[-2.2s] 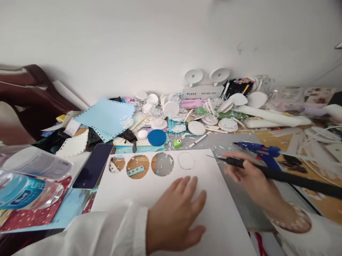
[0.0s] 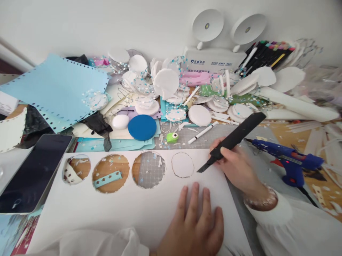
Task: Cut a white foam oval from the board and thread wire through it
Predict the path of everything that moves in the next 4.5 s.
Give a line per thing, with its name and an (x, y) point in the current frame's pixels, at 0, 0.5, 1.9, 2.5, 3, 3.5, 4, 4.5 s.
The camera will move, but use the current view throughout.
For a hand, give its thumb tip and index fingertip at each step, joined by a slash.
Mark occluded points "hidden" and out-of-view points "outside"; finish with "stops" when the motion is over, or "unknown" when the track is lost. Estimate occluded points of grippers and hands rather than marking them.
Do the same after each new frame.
black utility knife: (235, 139) (234, 139) (238, 137) (237, 135) (235, 134) (237, 134) (231, 135) (223, 114)
left hand: (214, 225)/(218, 208) (215, 225)/(218, 209) (214, 223)/(217, 209) (214, 223)/(218, 208) (214, 224)/(218, 209) (215, 226)/(218, 210) (218, 232)/(218, 209) (218, 236)/(212, 194)
right hand: (218, 147)/(214, 147) (207, 156)/(209, 152) (208, 152)/(211, 151) (208, 152)/(211, 149) (205, 155)/(208, 150) (210, 149)/(212, 147) (207, 152)/(209, 150) (211, 118)/(212, 117)

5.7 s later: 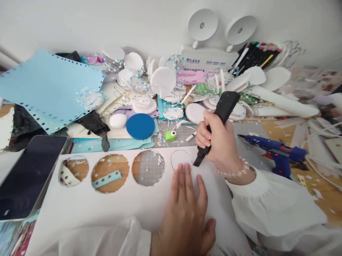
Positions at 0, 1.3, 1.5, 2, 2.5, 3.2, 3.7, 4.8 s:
black utility knife: (218, 122) (220, 112) (244, 119) (227, 140) (226, 138) (231, 140) (227, 139) (258, 164)
left hand: (214, 219)/(201, 177) (214, 218)/(201, 179) (217, 224)/(218, 196) stops
right hand: (200, 108)/(210, 126) (205, 103)/(215, 117) (228, 106)/(237, 120) (216, 128)/(222, 139) (210, 133)/(215, 138) (223, 130)/(230, 137) (213, 135)/(223, 136) (234, 152)/(241, 177)

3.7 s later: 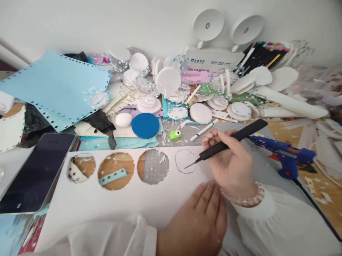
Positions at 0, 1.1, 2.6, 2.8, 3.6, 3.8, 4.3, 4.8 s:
black utility knife: (233, 139) (266, 163) hidden (263, 153) (247, 151) (244, 155) (237, 162) (242, 167)
left hand: (223, 225)/(225, 198) (224, 224)/(225, 197) (193, 191)/(201, 180) (182, 171)/(177, 152) (185, 176)/(175, 155) (185, 174)/(176, 154) (184, 167)/(177, 156) (184, 167)/(176, 157)
right hand: (219, 134)/(229, 136) (242, 151)/(248, 176) unknown

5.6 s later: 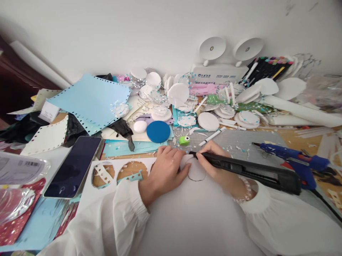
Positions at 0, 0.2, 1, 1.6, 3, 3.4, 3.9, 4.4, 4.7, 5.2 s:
black utility knife: (248, 169) (251, 166) (249, 165) (245, 158) (252, 178) (264, 200) (274, 211) (269, 169) (230, 179) (253, 182)
left hand: (190, 164)/(187, 158) (188, 162)/(187, 158) (185, 160)/(186, 158) (182, 158)/(184, 159) (184, 159)/(188, 159) (184, 160)/(188, 160) (182, 158)/(184, 156) (181, 161)/(185, 160) (192, 174)/(189, 167) (199, 179)/(191, 167)
right hand: (198, 154)/(204, 159) (199, 153)/(205, 158) (198, 152)/(203, 156) (202, 156)/(200, 154) (203, 175)/(200, 177) (207, 184)/(208, 191) (214, 191)/(213, 199) (221, 145)/(218, 140) (204, 152)/(200, 146) (212, 150)/(209, 144)

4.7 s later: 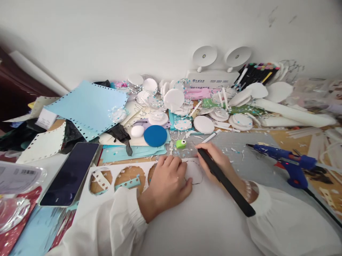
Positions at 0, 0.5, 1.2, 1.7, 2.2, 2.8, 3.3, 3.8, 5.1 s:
black utility knife: (226, 181) (246, 183) (260, 166) (250, 160) (251, 155) (270, 159) (270, 171) (269, 163) (279, 187)
white foam oval: (194, 173) (194, 173) (194, 173) (194, 173) (194, 173) (194, 173) (205, 171) stops
left hand: (189, 177)/(186, 170) (196, 182)/(188, 170) (197, 179)/(187, 176) (197, 179)/(186, 176) (196, 179)/(186, 176) (196, 178)/(186, 176) (197, 177)/(186, 176) (198, 176)/(186, 175) (193, 171)/(187, 175)
right hand: (200, 155)/(196, 149) (207, 153)/(204, 147) (207, 163)/(203, 165) (205, 161)/(199, 165) (207, 157)/(210, 161) (225, 150)/(219, 155) (219, 158)/(214, 166) (223, 157)/(219, 167) (221, 172)/(231, 184)

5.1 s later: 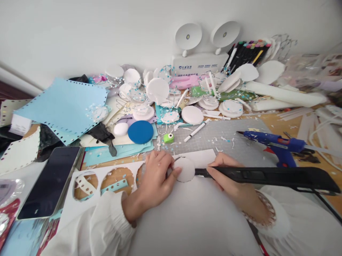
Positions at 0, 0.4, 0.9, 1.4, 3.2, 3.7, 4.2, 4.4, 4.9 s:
black utility knife: (265, 176) (264, 176) (262, 169) (266, 176) hidden (302, 208) (251, 183) (250, 183) (247, 183)
white foam board with holes: (160, 215) (160, 215) (160, 215) (160, 215) hidden hidden (23, 28) (23, 41) (10, 62)
white foam oval: (184, 169) (177, 162) (143, 131) (129, 186) (336, 172) (225, 158) (199, 157) stops
left hand: (179, 167)/(173, 172) (172, 160)/(167, 169) (132, 134)/(137, 137) (119, 193)/(121, 183) unknown
right hand: (208, 165)/(217, 177) (208, 166)/(215, 176) (211, 157)/(215, 165) (210, 156)/(201, 148) outside (233, 169)/(240, 152) (210, 159)/(212, 149) (209, 159)/(212, 149) (207, 161)/(210, 150)

